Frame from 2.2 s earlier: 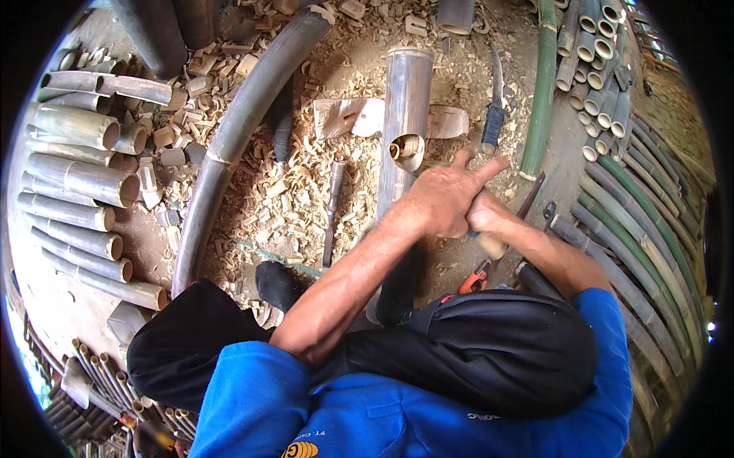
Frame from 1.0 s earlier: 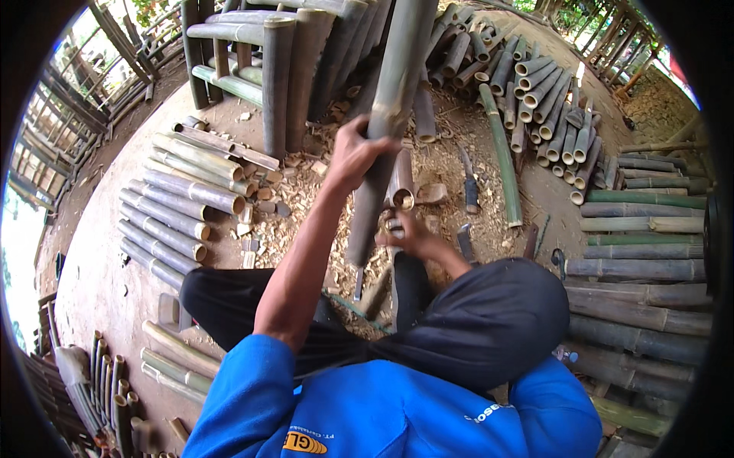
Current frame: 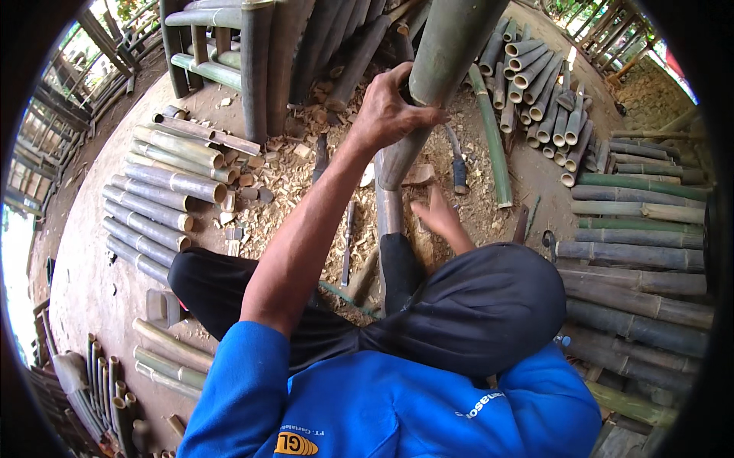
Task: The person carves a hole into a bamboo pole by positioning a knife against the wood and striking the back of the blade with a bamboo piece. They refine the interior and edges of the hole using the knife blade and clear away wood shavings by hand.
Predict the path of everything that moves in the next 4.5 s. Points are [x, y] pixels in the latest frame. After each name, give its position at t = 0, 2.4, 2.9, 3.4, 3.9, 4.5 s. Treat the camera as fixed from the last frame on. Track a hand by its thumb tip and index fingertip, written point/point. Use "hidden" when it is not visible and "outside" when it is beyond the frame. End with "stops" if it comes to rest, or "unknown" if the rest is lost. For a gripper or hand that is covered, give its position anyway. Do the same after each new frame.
long dark bamboo pole: [430, 86] [385, 81] [254, 128] [415, 71] [470, 80] [514, 171]
left hand: [440, 117]/[427, 81] [418, 58]/[399, 28] [218, 109]/[220, 95] [377, 183]/[386, 123] [401, 186]/[396, 157] [405, 194]/[404, 165]

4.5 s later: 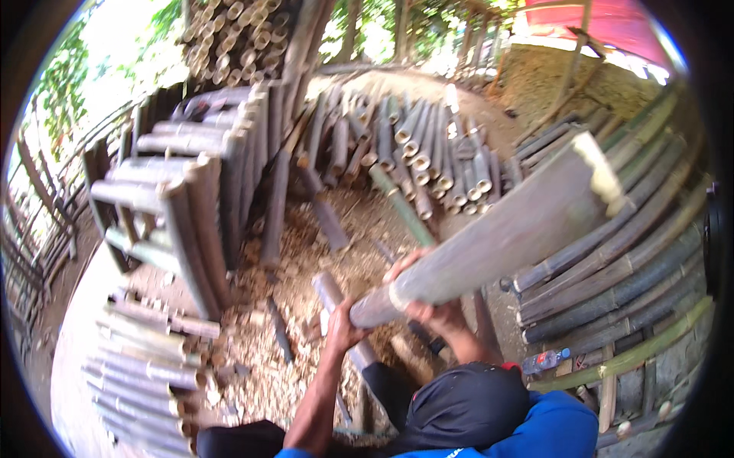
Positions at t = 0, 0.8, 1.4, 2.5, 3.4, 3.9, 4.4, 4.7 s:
long dark bamboo pole: [459, 266] [256, 322] [254, 337] stops
curved carving knife with wrapped wooden handle: [424, 335] [425, 327] [411, 326] [373, 374] [336, 340] [343, 324] [373, 367] [374, 362]
left hand: [374, 325]/[363, 300] [272, 375]/[247, 363] [389, 353]/[367, 335] [366, 379]/[348, 376] [325, 344]/[314, 345] [314, 327]/[313, 320] [373, 388]/[361, 393] [386, 384]/[370, 383]
right hand: [406, 299]/[410, 256] [427, 341]/[434, 322] [408, 330]/[403, 316] [363, 335]/[360, 348] [341, 320]/[334, 329] [347, 323]/[338, 330] [362, 343]/[366, 357] [363, 345]/[368, 357]

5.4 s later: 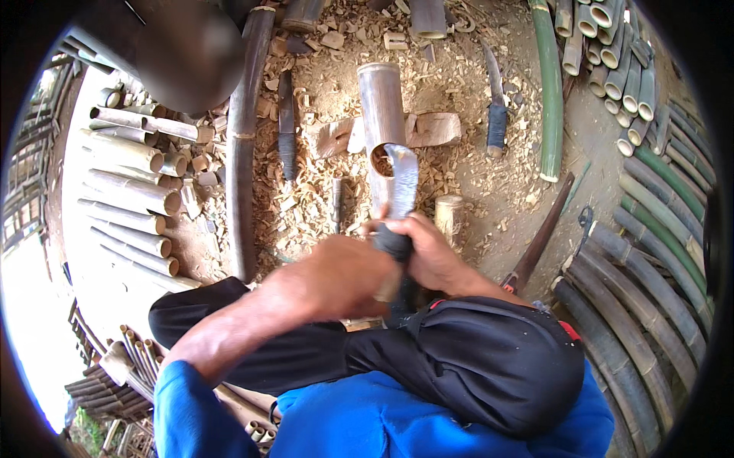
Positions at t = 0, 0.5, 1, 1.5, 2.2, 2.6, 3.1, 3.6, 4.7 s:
long dark bamboo pole: [241, 137] [241, 137] [241, 137] [241, 137] [230, 133] outside [491, 46] [554, 196] [699, 219]
curved carving knife with wrapped wooden handle: [397, 220] [401, 150] [407, 179] [416, 220] [473, 215] [481, 288] stops
left hand: [372, 280]/[375, 267] [455, 162]/[484, 109] [461, 183]/[464, 109] [382, 185]/[394, 111] [246, 182]/[241, 141] [615, 181]/outside unknown
right hand: [393, 215]/[376, 215] [454, 151]/[451, 133] [451, 188]/[438, 170] [412, 206]/[406, 207] [465, 227]/[484, 212] [384, 221]/[410, 162] [398, 175]/[387, 132] [430, 186]/[446, 144] unknown

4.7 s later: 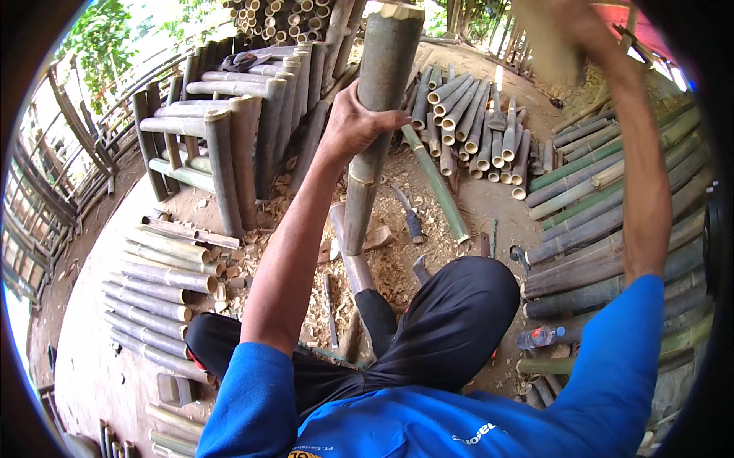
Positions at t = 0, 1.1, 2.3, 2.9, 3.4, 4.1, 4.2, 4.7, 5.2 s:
long dark bamboo pole: [372, 140] [367, 156] [393, 145] [434, 204] [427, 140] [419, 223] [417, 224] [426, 215] [426, 215]
frayed bamboo mallet: hidden [517, 99] [379, 283] stops
left hand: [408, 121]/[390, 95] [405, 135]/[389, 103] [375, 246]/[354, 214] [381, 257]/[373, 231] [388, 234]/[378, 215] [383, 251]/[373, 235] [355, 238]/[348, 225] [317, 224]/[315, 219] [361, 288]/[349, 299]

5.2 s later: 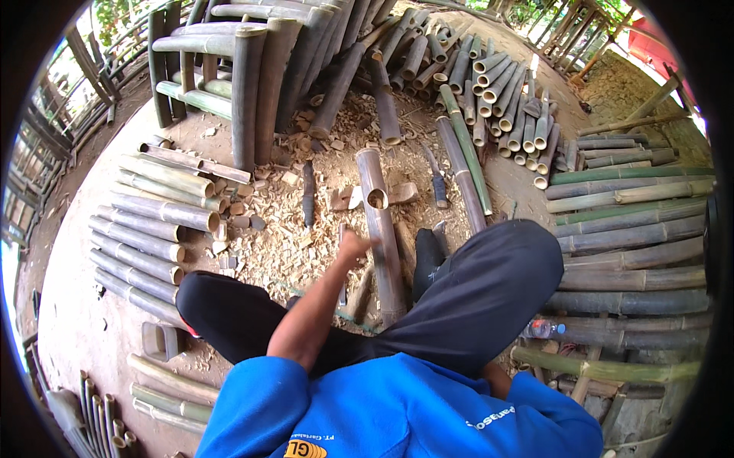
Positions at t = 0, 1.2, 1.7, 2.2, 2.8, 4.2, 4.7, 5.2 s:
bamboo tube with a round hole: [381, 229] [375, 202] [371, 204] [378, 204] [372, 198] stops
straight machete with black handle: [309, 194] [309, 194] [309, 194] [309, 194] [302, 189] [443, 229] [432, 225] [388, 220]
thin metal chisel: [342, 246] [342, 246] [342, 246] [342, 246] [342, 246] [333, 259] [312, 259] [312, 259]
left hand: [380, 240]/[364, 249] [387, 231]/[368, 231] [383, 237]/[369, 236] [390, 232]/[370, 235] [305, 206]/[286, 207] [335, 262]/[321, 247] [383, 262]/[366, 257] [384, 265]/[370, 259]
right hand: [473, 359]/[485, 342] [445, 334]/[457, 319] [443, 338]/[456, 324] [450, 343]/[463, 329] [429, 346]/[445, 334] [449, 232]/[439, 234] [436, 234]/[430, 235] [400, 237]/[390, 217]

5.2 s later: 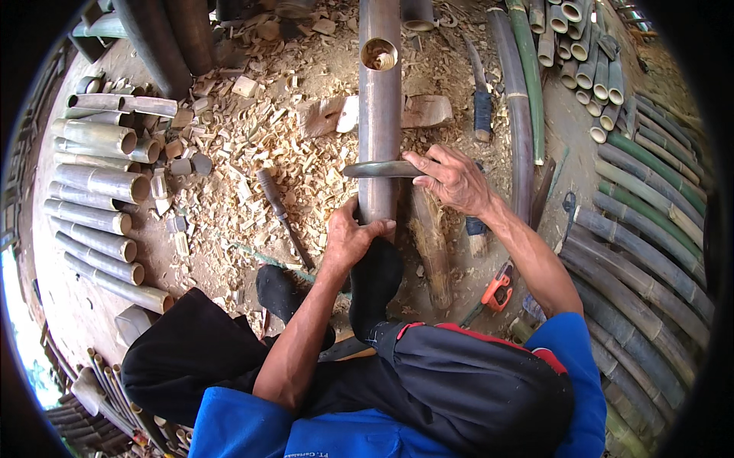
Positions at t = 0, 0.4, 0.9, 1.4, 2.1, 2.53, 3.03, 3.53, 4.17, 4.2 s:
frayed bamboo mallet: [431, 238] [431, 238] [431, 238] [431, 238] [495, 216] [511, 200] [536, 178] [407, 145] [513, 34] [602, 55]
straight machete with black handle: [404, 169] [400, 164] [535, 165] [379, 79] [344, 145] [345, 150] [345, 149] [342, 149] [333, 152] [332, 152]
left hand: [389, 225]/[371, 205] [390, 224]/[372, 206] [399, 222]/[355, 184] [343, 145]/[349, 128] [326, 154]/[298, 152] [326, 156]/[302, 154] [322, 156]/[301, 153] [329, 158]/[300, 156] [318, 161]/[284, 165] [317, 161]/[282, 166]
right hand: [418, 185]/[407, 155] [415, 173]/[423, 160] [537, 183]/[529, 184] [428, 246]/[454, 221] [488, 247]/[478, 225] [494, 247]/[496, 199] [519, 240]/[517, 179] [445, 185]/[456, 138] [513, 122]/[516, 39] [554, 92]/outside

